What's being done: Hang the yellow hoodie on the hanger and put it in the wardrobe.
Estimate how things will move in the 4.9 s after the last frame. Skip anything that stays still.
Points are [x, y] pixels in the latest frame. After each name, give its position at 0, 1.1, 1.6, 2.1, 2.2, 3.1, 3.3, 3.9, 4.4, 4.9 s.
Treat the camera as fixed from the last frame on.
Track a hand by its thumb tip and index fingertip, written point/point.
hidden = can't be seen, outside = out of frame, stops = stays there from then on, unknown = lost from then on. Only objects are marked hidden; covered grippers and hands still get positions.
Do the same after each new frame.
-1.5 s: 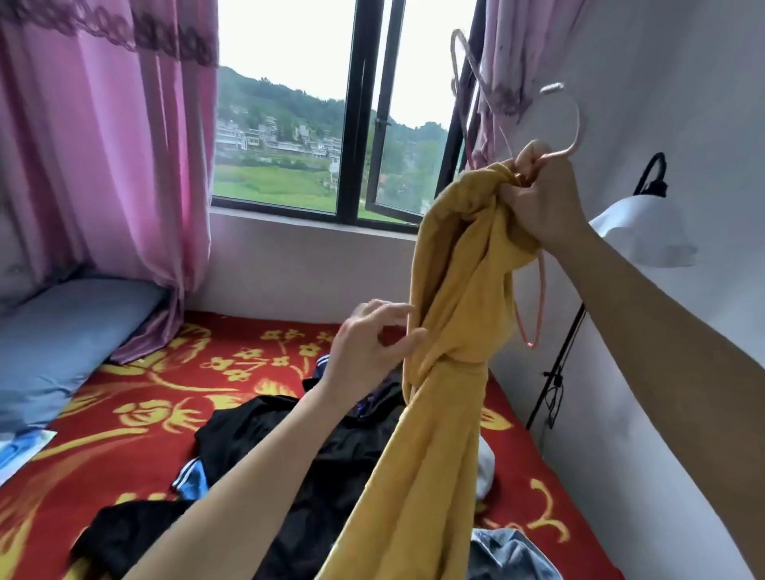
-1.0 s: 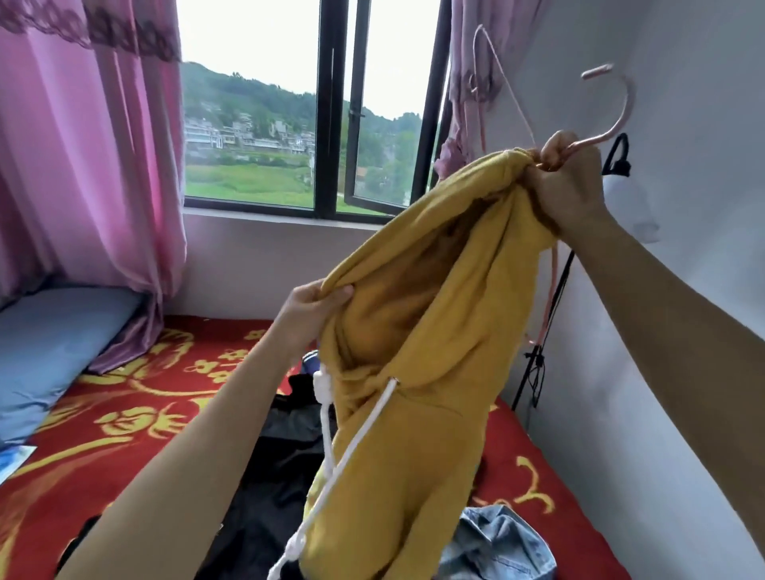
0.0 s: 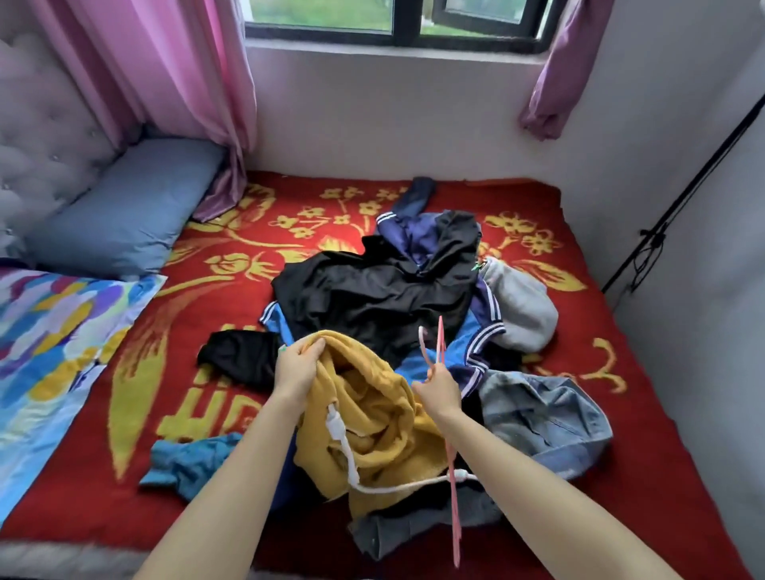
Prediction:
yellow hoodie: [365, 419] [381, 397] [397, 400] [363, 322] [362, 294] [352, 436] [346, 433] [349, 456] [349, 407] [373, 427]
pink hanger: [447, 431] [444, 290] [480, 316] [576, 201] [597, 167] [480, 359] [485, 335] [464, 359] [488, 381] [499, 397]
left hand: [324, 339]/[333, 342] [353, 312]/[361, 304] [404, 406]/[408, 396] [333, 197]/[307, 165] [322, 163]/[291, 123] [345, 362]/[333, 374] [372, 343]/[359, 356] [423, 338]/[408, 346] [290, 313]/[308, 325] [365, 354]/[375, 327]
right hand: [414, 383]/[423, 381] [437, 223]/[453, 218] [495, 242]/[517, 240] [581, 154]/[622, 141] [604, 118]/[653, 103] [457, 325]/[490, 340] [457, 291]/[487, 315] [438, 311]/[469, 339] [510, 299]/[509, 345] [518, 321]/[522, 363]

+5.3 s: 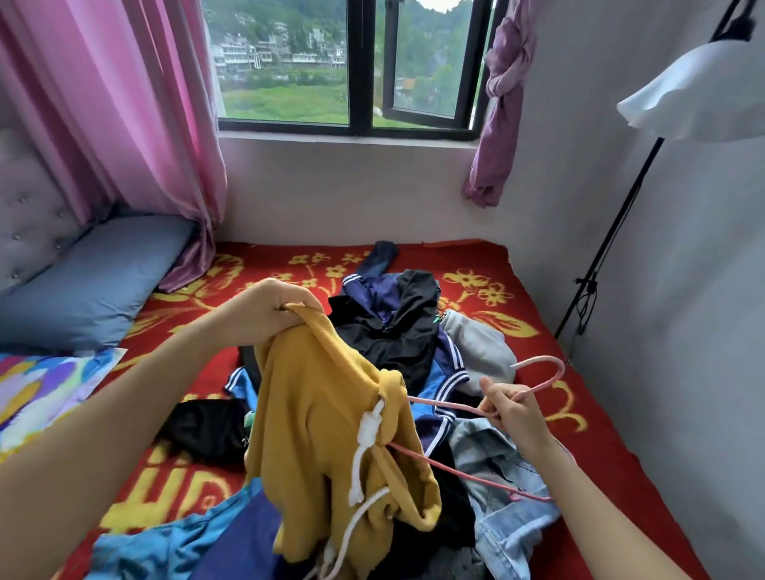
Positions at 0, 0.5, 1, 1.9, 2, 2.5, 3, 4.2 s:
yellow hoodie: [335, 448] [312, 464] [309, 448] [249, 410] [247, 414] [276, 431] [315, 442] [298, 415]
pink hanger: [460, 437] [408, 414] [405, 398] [327, 260] [310, 250] [226, 309] [322, 324] [338, 270]
left hand: [304, 316]/[335, 325] [306, 352]/[313, 320] [339, 352]/[332, 357] [258, 252]/[271, 249] [240, 248]/[250, 247] [165, 333]/[167, 325] [284, 341]/[289, 339] [201, 357]/[242, 319]
right hand: [483, 374]/[484, 410] [433, 352]/[429, 389] [421, 317]/[427, 355] [351, 362]/[328, 347] [331, 376]/[321, 382] [432, 353]/[447, 356] [359, 307]/[363, 312] [377, 259]/[382, 274]

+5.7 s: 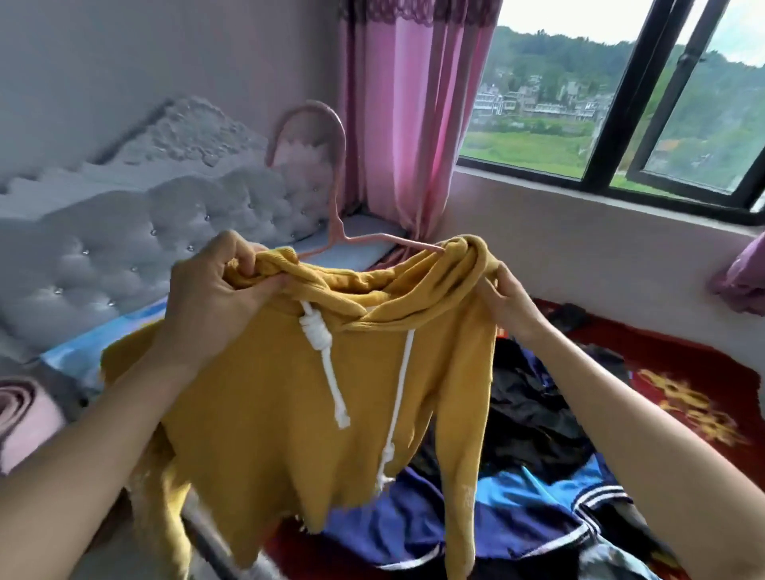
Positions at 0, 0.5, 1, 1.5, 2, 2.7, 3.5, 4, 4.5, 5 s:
yellow hoodie: [317, 395] [116, 541] outside hidden hidden hidden hidden hidden hidden hidden
pink hanger: [338, 243] [121, 245] outside outside hidden hidden hidden hidden hidden hidden
left hand: [288, 272]/[247, 275] [30, 307]/outside outside unknown
right hand: [465, 271]/[462, 272] [319, 196]/[328, 232] [59, 349]/[113, 359] outside unknown

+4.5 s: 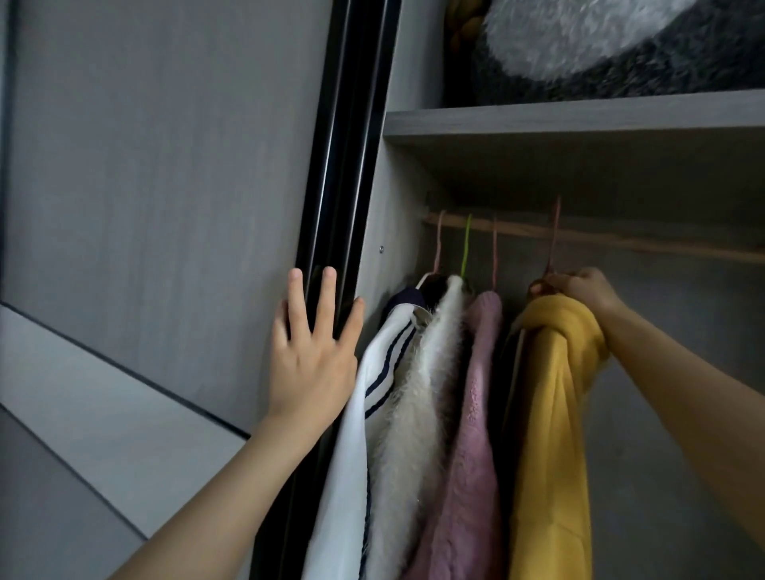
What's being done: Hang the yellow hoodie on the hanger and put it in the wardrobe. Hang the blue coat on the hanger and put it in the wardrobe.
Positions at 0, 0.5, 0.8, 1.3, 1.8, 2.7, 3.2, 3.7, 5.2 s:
yellow hoodie: [553, 442] [517, 466] [529, 492] [614, 475] [614, 475] [614, 475] [614, 475] [614, 475] hidden
pink hanger: [550, 277] [516, 303] [516, 300] [516, 300] [516, 300] [516, 300] [516, 300] [516, 300] hidden
left hand: [333, 337]/[351, 291] [321, 341]/[344, 290] [320, 342]/[340, 298] [595, 427]/[581, 390] outside/[744, 502] outside/[715, 495] outside/[764, 502] outside unknown
right hand: [545, 281]/[542, 290] [506, 305]/[495, 316] [532, 313]/[527, 325] outside outside outside outside outside unknown

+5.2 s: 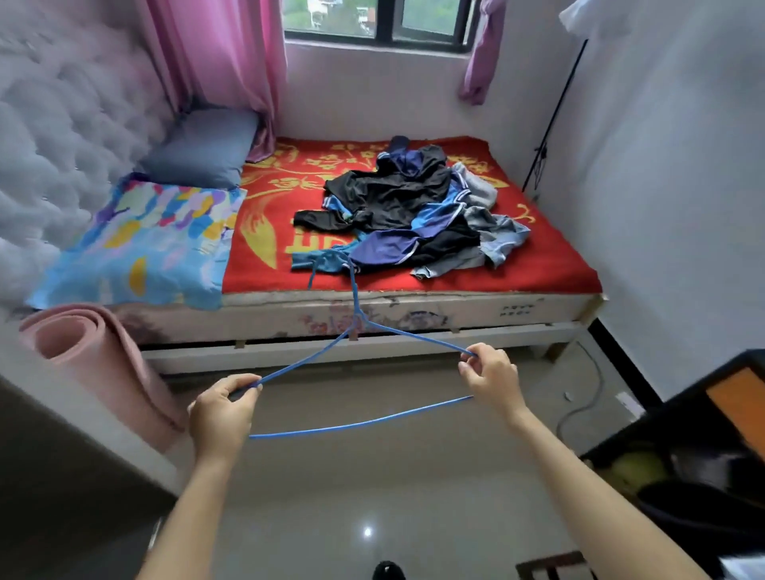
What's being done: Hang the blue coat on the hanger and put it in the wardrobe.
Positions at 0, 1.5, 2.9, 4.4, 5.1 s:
blue wire hanger: [359, 365] [437, 200] [453, 166] [466, 158] [476, 130]
blue and navy jacket with white stripes: [418, 225] [418, 225] [418, 225] [432, 183] [437, 161]
left hand: [256, 387]/[259, 379] [379, 218]/[384, 213] [409, 179]/[407, 181] [442, 172]/[427, 175] [456, 104]/[461, 107]
right hand: [462, 360]/[462, 355] [490, 224]/[489, 218] [464, 167]/[459, 172] [455, 172]/[462, 163] [452, 160]/[456, 155]

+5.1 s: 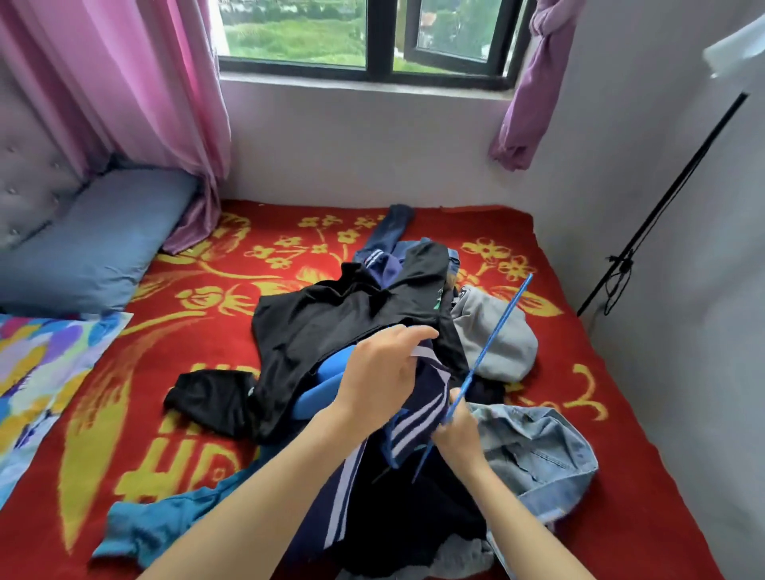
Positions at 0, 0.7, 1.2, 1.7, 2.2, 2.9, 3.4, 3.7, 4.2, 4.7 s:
blue wire hanger: [475, 373] [502, 249] [389, 423] [326, 387] [299, 353] [426, 138] [346, 381] [287, 373] [365, 366] [321, 367]
blue and navy jacket with white stripes: [377, 413] [337, 328] [314, 457] [288, 473] [245, 414] [239, 300] [301, 433] [290, 434] [298, 434] [287, 469]
left hand: [401, 351]/[429, 334] [66, 81]/[69, 21] [198, 326]/[210, 331] [182, 336]/[198, 339] [52, 224]/[48, 225] outside [201, 396]/[194, 392] [264, 414]/[229, 401] [194, 393]/[204, 391] [174, 360]/[178, 374]
right hand: [416, 410]/[427, 398] [450, 222]/[516, 230] [344, 373]/[369, 363] [280, 399]/[305, 381] [274, 389]/[296, 387] [365, 89]/[360, 69] [291, 336]/[308, 324] [232, 338]/[256, 327] [317, 318]/[339, 310] [328, 323]/[312, 315]

